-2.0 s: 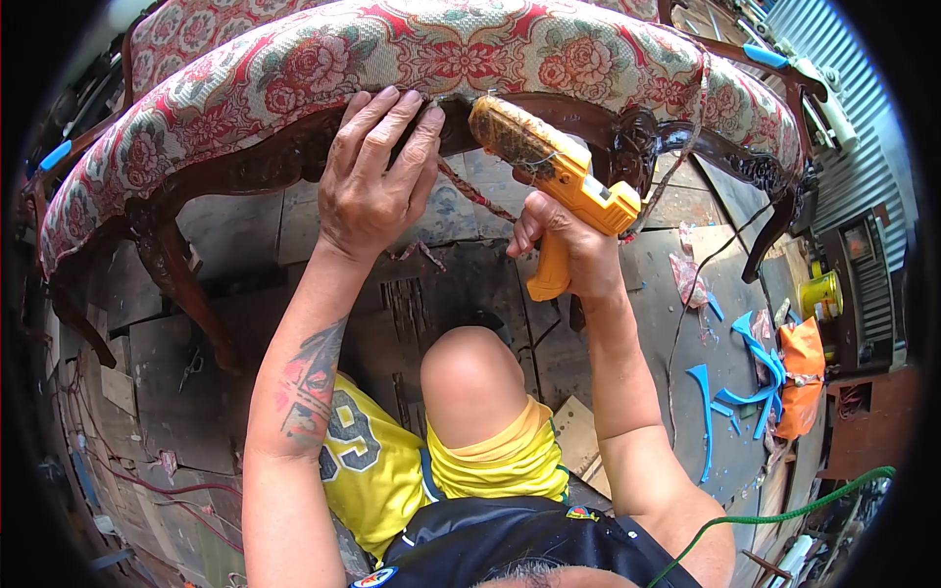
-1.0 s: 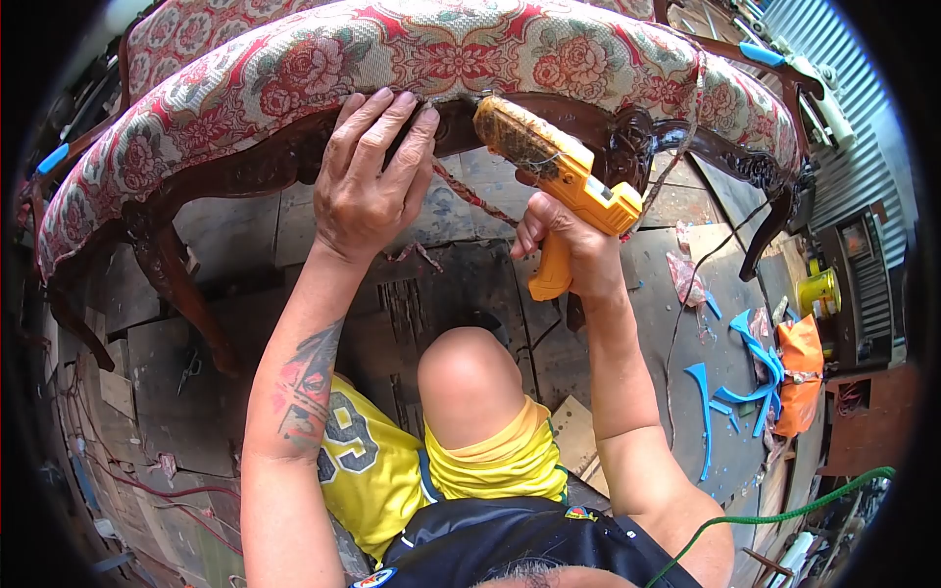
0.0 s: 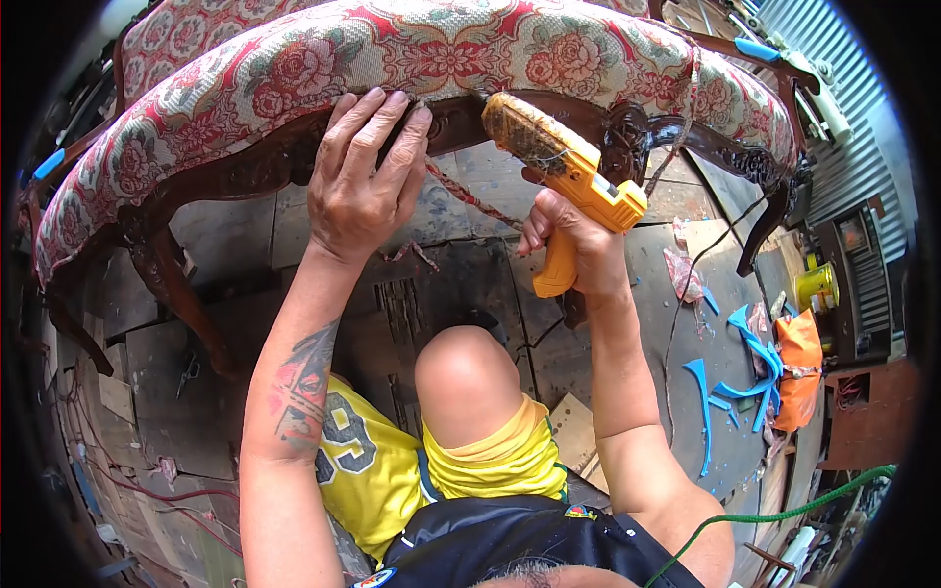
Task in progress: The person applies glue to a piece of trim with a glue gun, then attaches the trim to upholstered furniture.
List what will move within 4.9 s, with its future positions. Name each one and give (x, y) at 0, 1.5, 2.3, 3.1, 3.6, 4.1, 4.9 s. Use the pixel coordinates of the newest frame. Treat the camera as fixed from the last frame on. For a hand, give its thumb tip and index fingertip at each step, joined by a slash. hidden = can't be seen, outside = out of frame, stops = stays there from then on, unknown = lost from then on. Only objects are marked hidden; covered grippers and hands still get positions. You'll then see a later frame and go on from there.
yellow hot glue gun: (568, 173) (587, 174) (604, 186) (648, 444) (584, 497) stops
floral fabric trim cord: hidden hidden hidden (535, 237) (521, 238) (502, 230) (515, 238)
small red scrap: hidden hidden hidden hidden (440, 142) (451, 136) (489, 308)
right hand: (540, 194)/(531, 181) (553, 192)/(545, 180) (572, 176)/(562, 172) (634, 448)/(667, 440) (591, 315)/(601, 301) (462, 142)/(452, 134) (508, 323)/(510, 322)

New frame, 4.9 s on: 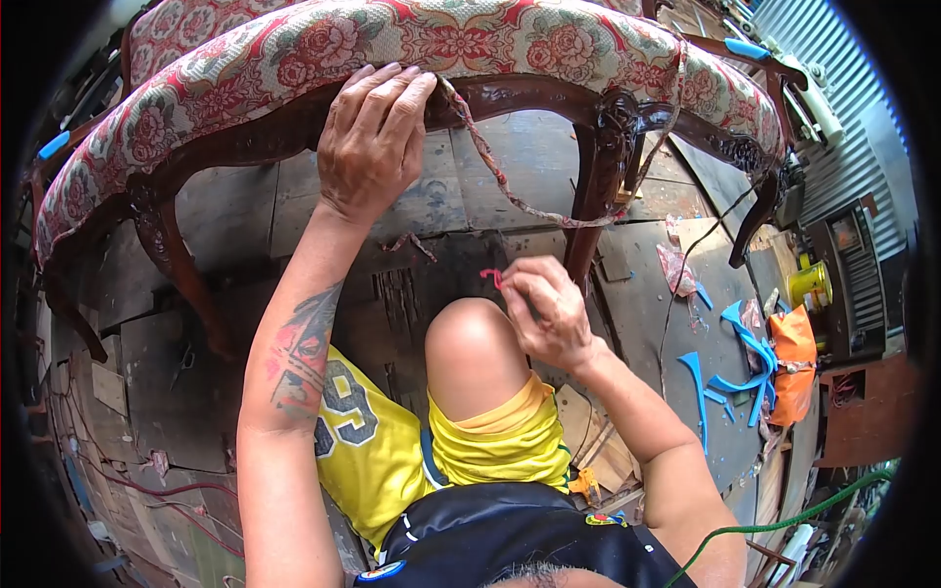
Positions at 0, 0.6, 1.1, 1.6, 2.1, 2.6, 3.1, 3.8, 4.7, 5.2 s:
floral fabric trim cord: (518, 201) (516, 205) (516, 204) (518, 200) (532, 208) (505, 185) (577, 173) (585, 177) stops
small red scrap: (491, 275) (498, 125) (499, 140) (500, 153) (513, 124) hidden hidden (464, 257) stops
left hand: (415, 101)/(433, 74) (402, 106)/(429, 75) (404, 110)/(430, 78) (403, 111)/(432, 77) (498, 143)/(496, 125) (342, 344)/(360, 280) (395, 112)/(435, 66) (402, 108)/(441, 68) (409, 114)/(449, 75) (414, 112)/(448, 76)
right hand: (510, 290)/(511, 288) (509, 131)/(500, 134) (576, 452)/(582, 440) (506, 127)/(489, 128) (570, 117)/(542, 101) (484, 118)/(469, 129) (506, 89)/(495, 73) (516, 92)/(491, 73) (526, 95)/(494, 78) (520, 87)/(492, 70)

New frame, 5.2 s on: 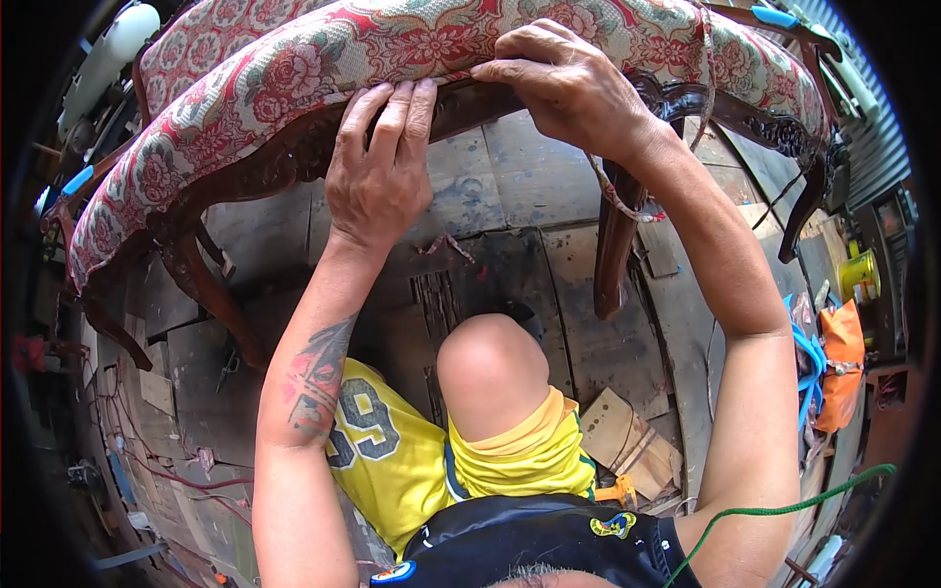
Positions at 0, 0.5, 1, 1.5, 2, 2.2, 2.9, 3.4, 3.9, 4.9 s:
floral fabric trim cord: (604, 185) (607, 188) (605, 188) (607, 188) (604, 188) (604, 187) (606, 195) (616, 205) (618, 208) (671, 181)
left hand: (399, 129)/(427, 84) (409, 122)/(427, 82) (415, 116)/(428, 80) (421, 121)/(430, 82) (442, 129)/(436, 83) (437, 125)/(441, 81) (465, 126)/(451, 81) (476, 131)/(449, 80) (475, 136)/(447, 82) (486, 128)/(460, 77)
right hand: (516, 83)/(476, 69) (514, 77)/(477, 66) (516, 78)/(478, 70) (521, 77)/(478, 67) (522, 84)/(475, 65) (526, 91)/(475, 67) (519, 98)/(480, 68) (511, 96)/(482, 65) (511, 96)/(481, 66) (504, 106)/(484, 67)

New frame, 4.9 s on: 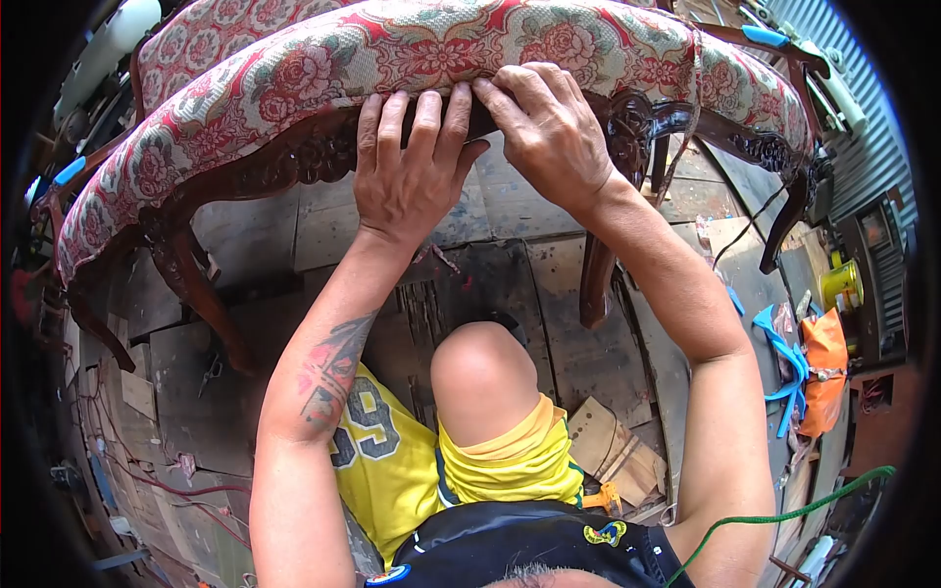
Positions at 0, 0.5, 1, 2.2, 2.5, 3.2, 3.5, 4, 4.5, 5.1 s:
floral fabric trim cord: (659, 194) (658, 201) (650, 222) (595, 226) (588, 225) (593, 221) (597, 219) (596, 216) stops
left hand: (485, 140)/(464, 90) (482, 142)/(463, 92) (451, 148)/(443, 117) (461, 145)/(446, 95) (460, 144)/(444, 92) (444, 143)/(445, 93) stops
right hand: (503, 119)/(488, 81) (496, 128)/(471, 96) (499, 133)/(463, 91) (493, 136)/(460, 90) (477, 134)/(458, 87) (463, 127)/(458, 89) stops

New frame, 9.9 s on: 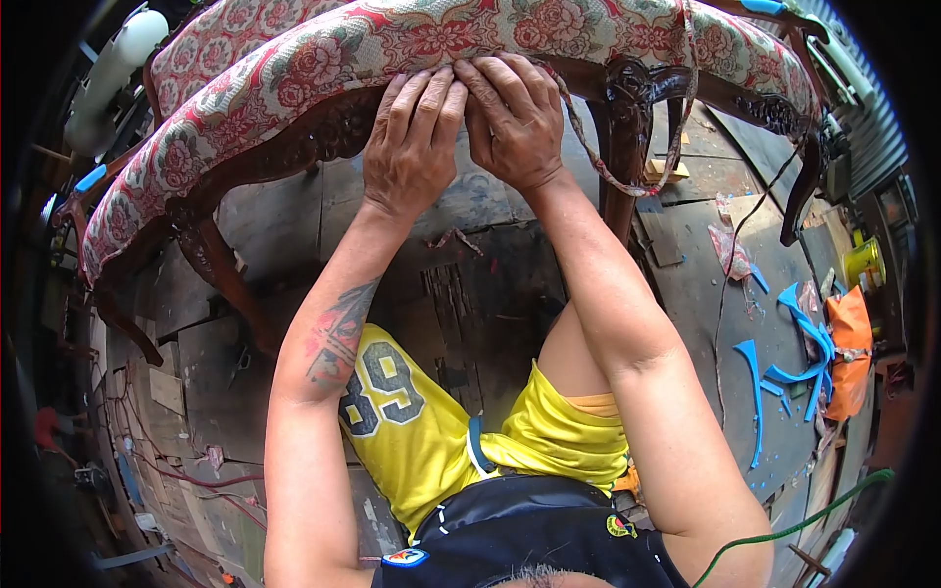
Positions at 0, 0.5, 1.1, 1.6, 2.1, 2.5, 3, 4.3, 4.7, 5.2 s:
floral fabric trim cord: (603, 172) (600, 168) (602, 168) (606, 173) (611, 176) (612, 170) (612, 168) (609, 156) stops
left hand: (445, 115)/(459, 82) (468, 112)/(467, 69) (478, 107)/(468, 64) (481, 106)/(476, 64) (489, 103)/(484, 63) (484, 103)/(484, 63) (482, 103)/(481, 64) (433, 74)/(424, 69) (426, 80)/(432, 60) (463, 111)/(459, 69)
right hand: (471, 97)/(461, 65) (511, 94)/(479, 46) (521, 93)/(501, 28) (532, 76)/(542, 9) (525, 59)/(524, 42) (497, 53)/(504, 48) (496, 53)/(501, 51) (500, 57)/(511, 54) (502, 59)/(511, 53) (495, 55)/(505, 55)

